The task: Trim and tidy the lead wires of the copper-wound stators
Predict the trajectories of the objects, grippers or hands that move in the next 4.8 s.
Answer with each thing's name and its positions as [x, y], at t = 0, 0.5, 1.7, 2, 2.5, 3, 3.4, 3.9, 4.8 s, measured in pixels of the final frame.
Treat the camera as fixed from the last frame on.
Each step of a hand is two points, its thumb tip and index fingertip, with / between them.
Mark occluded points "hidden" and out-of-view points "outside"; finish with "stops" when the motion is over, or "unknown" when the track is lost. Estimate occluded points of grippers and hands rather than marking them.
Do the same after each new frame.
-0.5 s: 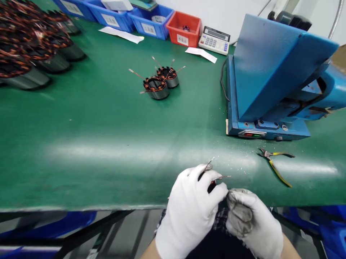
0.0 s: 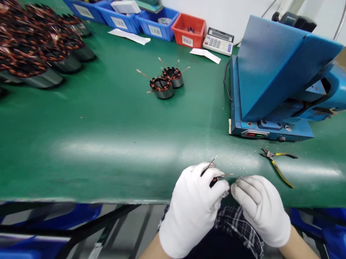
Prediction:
copper-wound stator: [212, 183] [213, 182] [213, 191] [214, 193] [214, 194] [216, 193] [217, 192] [217, 192] [202, 187]
yellow-handled wire cutters: [273, 158] [271, 160] [254, 213] [250, 212] [243, 211] [256, 218] [252, 209] [246, 211] [238, 208]
left hand: [218, 188]/[226, 190] [215, 192]/[228, 192] [224, 200]/[235, 188] [217, 198]/[231, 197] [223, 195]/[233, 192] [237, 208]/[254, 206] [222, 195]/[234, 192] [226, 194]/[235, 195] [210, 194]/[219, 193]
right hand: [240, 195]/[228, 191] [263, 163]/[279, 153] [247, 217]/[240, 211] [243, 225]/[231, 216] [235, 219]/[230, 204] [249, 222]/[239, 212] [245, 216]/[233, 205] [243, 212]/[239, 204] unknown

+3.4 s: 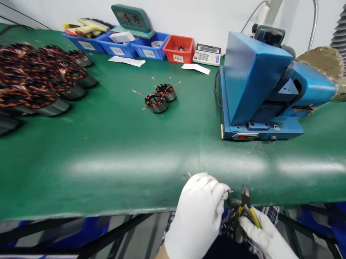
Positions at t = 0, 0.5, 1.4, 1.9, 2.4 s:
copper-wound stator: [211, 196] [211, 196] [197, 193] stops
yellow-handled wire cutters: [246, 209] [242, 212] [232, 211] [226, 210] [228, 210]
left hand: [215, 198]/[228, 195] [219, 197]/[228, 198] [204, 198]/[214, 197] stops
right hand: [238, 217]/[230, 207] [239, 214]/[237, 206] unknown

